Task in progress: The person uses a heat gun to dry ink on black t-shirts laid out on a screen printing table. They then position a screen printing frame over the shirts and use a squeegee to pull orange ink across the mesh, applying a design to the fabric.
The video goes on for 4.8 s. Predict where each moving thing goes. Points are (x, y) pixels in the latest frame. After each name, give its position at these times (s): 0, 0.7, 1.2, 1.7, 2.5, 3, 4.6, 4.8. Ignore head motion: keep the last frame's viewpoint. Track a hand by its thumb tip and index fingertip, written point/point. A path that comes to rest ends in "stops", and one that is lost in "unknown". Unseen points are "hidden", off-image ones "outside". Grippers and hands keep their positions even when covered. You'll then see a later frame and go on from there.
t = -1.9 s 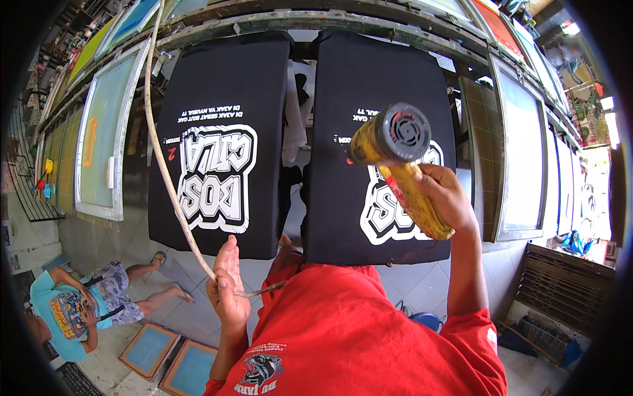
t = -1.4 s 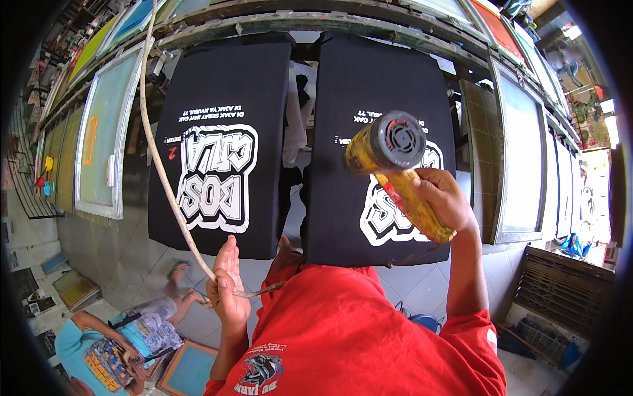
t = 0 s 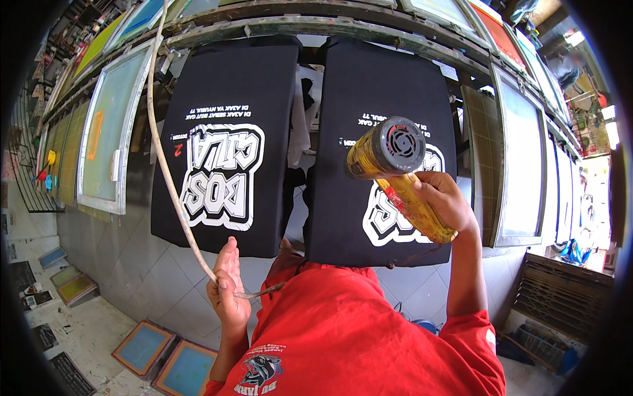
yellow and black heat gun: (393, 167) (394, 179) (203, 188) (157, 143) (124, 283) (98, 313) (46, 231) (45, 216)
long white power cord: (164, 170) (154, 173) (107, 194) (92, 186) (56, 188) (58, 263) (71, 197) (75, 188)
left hand: (219, 278)/(233, 287) (209, 284)/(220, 297) (139, 294)/(154, 301) (116, 291)/(127, 293) (95, 309)/(101, 305) (100, 339)/(104, 338) (60, 250)/(60, 248) (56, 239)/(56, 236)
right hand: (414, 179)/(405, 188) (421, 198)/(410, 200) (214, 213)/(231, 202) (164, 140)/(170, 153) (130, 296)/(133, 287) (103, 323)/(108, 316) (51, 243)/(51, 235) (50, 230)/(50, 223)

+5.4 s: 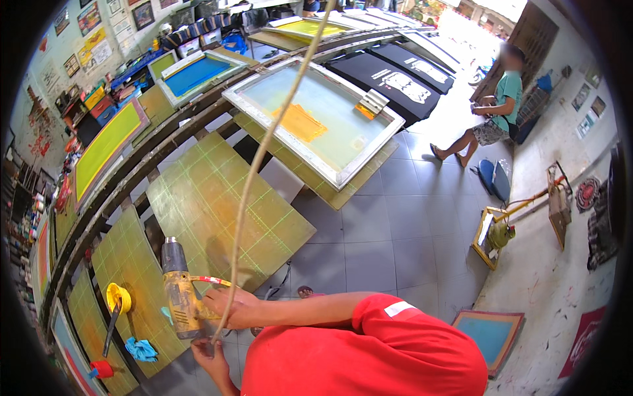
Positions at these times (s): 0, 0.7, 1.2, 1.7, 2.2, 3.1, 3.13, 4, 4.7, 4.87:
yellow and black heat gun: (183, 299) (173, 283) (177, 272) (178, 270) (170, 276) (156, 304) (151, 305) (156, 314) (153, 312) (151, 309)
long white power cord: (255, 166) (230, 148) (251, 132) (254, 186) (277, 178) (267, 199) (261, 200) (268, 167) (263, 169) (258, 171)
left hand: (218, 342)/(204, 340) (159, 287)/(168, 276) (168, 277)/(171, 265) (178, 280)/(171, 264) (171, 290)/(163, 271) (159, 322)/(147, 293) (155, 324)/(143, 294) (163, 330)/(142, 307) (161, 328)/(139, 303) (159, 324)/(137, 302)
right hand: (214, 321)/(211, 306) (197, 306)/(198, 293) (203, 295)/(203, 283) (200, 293)/(199, 276) (235, 265)/(227, 273) (214, 314)/(217, 310) (209, 315)/(211, 311) (208, 285)/(209, 284) (208, 284)/(209, 282) (203, 284)/(204, 283)

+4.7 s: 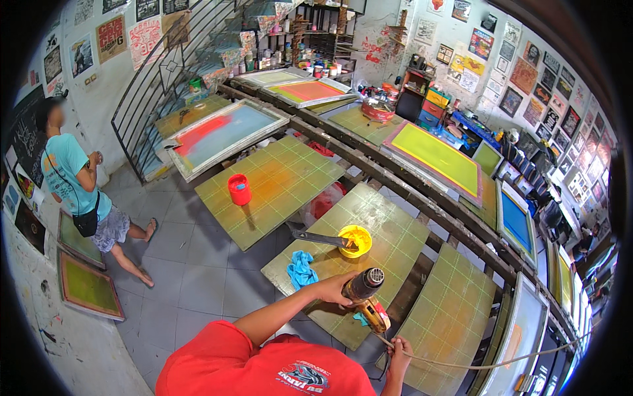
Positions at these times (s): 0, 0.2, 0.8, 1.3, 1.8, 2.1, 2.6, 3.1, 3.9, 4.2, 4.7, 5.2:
yellow and black heat gun: (365, 295) (366, 291) (365, 293) (361, 280) (371, 277) (385, 278) (388, 275) (396, 272) stops
long white power cord: (504, 363) (503, 361) (498, 368) (533, 391) (537, 386) (542, 366) (550, 345) (561, 329) (530, 371) (535, 379) stops
left hand: (350, 305)/(365, 274) (351, 300)/(366, 272) (349, 301)/(358, 274) (349, 290)/(355, 268) (357, 285)/(368, 268) (370, 285)/(381, 273) (377, 286)/(384, 265) (384, 282)/(393, 267) stops
right hand: (398, 339)/(396, 337) (396, 335)/(394, 332) (389, 357)/(392, 354) (394, 357)/(404, 348) (372, 344)/(385, 329) (366, 338)/(381, 322) (358, 336)/(377, 321) (356, 336)/(377, 320) (376, 365)/(376, 358) (372, 368)/(369, 363) (383, 305)/(384, 301) (376, 308)/(378, 302)

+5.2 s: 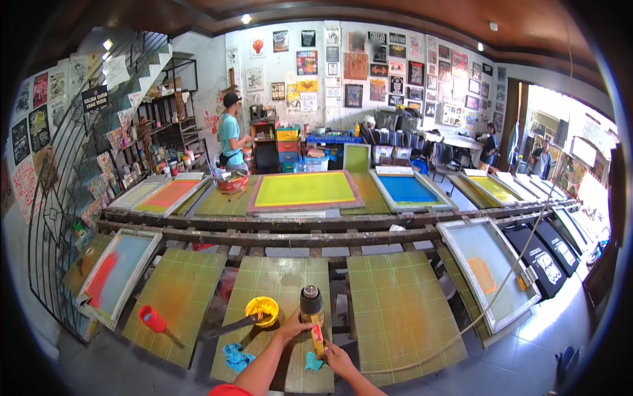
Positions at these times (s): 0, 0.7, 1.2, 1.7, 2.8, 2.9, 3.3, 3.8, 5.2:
aluminium screen printing frame with orange patch: (489, 271) (489, 271) (489, 271) (489, 271) (489, 271) (489, 271) (489, 271) (491, 278) (528, 263)
left hand: (313, 326)/(312, 308) (313, 325)/(306, 308) (311, 324)/(302, 309) (309, 324)/(298, 311) outside/(440, 379) outside/(465, 381) (477, 358)/(469, 344) (469, 323)/(454, 318) (514, 307)/(510, 311)
right hand: (324, 348)/(324, 343) (327, 346)/(323, 344) (328, 347)/(325, 344) (330, 348)/(329, 344) outside outside/(468, 395) (517, 367)/(509, 367) (543, 313)/(538, 315) (554, 279)/(550, 281)

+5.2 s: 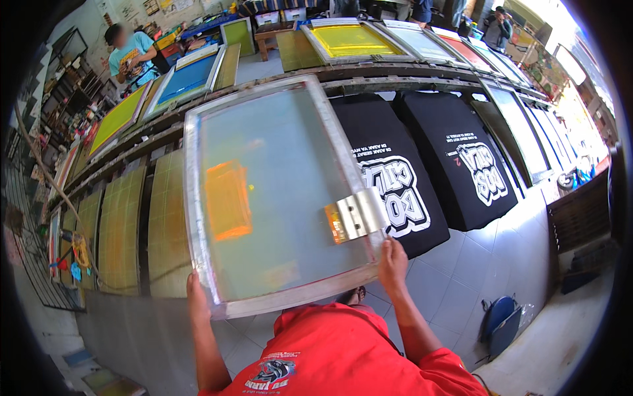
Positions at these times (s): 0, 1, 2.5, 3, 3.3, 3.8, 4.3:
aluminium screen printing frame with orange patch: (275, 193) (363, 188) (372, 186) (371, 187) (373, 187) (372, 188) (373, 193)
small metal squeegee: (355, 216) (355, 216) (355, 216) (355, 216) (355, 216) (446, 203) (458, 198)
left hand: (193, 270)/(205, 271) (297, 256)/(296, 270) (306, 253)/(303, 267) (309, 251)/(307, 259) (309, 251)/(308, 259) (310, 250)/(309, 258) (318, 250)/(318, 254)
right hand: (387, 242)/(388, 237) (464, 235)/(458, 239) (465, 224)/(458, 226) (467, 222)/(459, 224) (464, 205)/(460, 208) (453, 197)/(460, 204) (471, 200)/(465, 200)

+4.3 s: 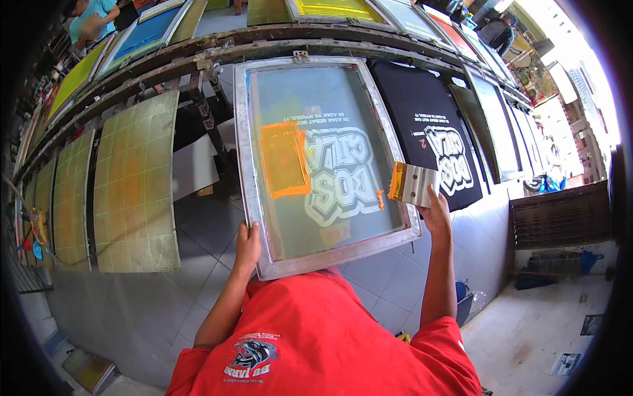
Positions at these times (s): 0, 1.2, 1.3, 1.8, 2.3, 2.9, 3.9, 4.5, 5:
small metal squeegee: (413, 185) (409, 178) (410, 184) (406, 184) (399, 195) (399, 192) (403, 190) (399, 190) (395, 193)
left hand: (253, 223)/(255, 227) (247, 227)/(249, 227) (251, 234)/(251, 232) (252, 235)/(252, 235) (245, 233)/(245, 235) (242, 232)/(239, 235) (245, 233)/(243, 231) (241, 232)/(239, 232) (239, 236)/(236, 236)
right hand: (428, 186)/(422, 184) (420, 178)/(417, 173) (419, 186)/(419, 179) (415, 186)/(417, 178) (417, 194)/(410, 182) (417, 192)/(411, 193) (422, 182)/(411, 182) (415, 191)/(410, 188) (408, 190)/(403, 189)

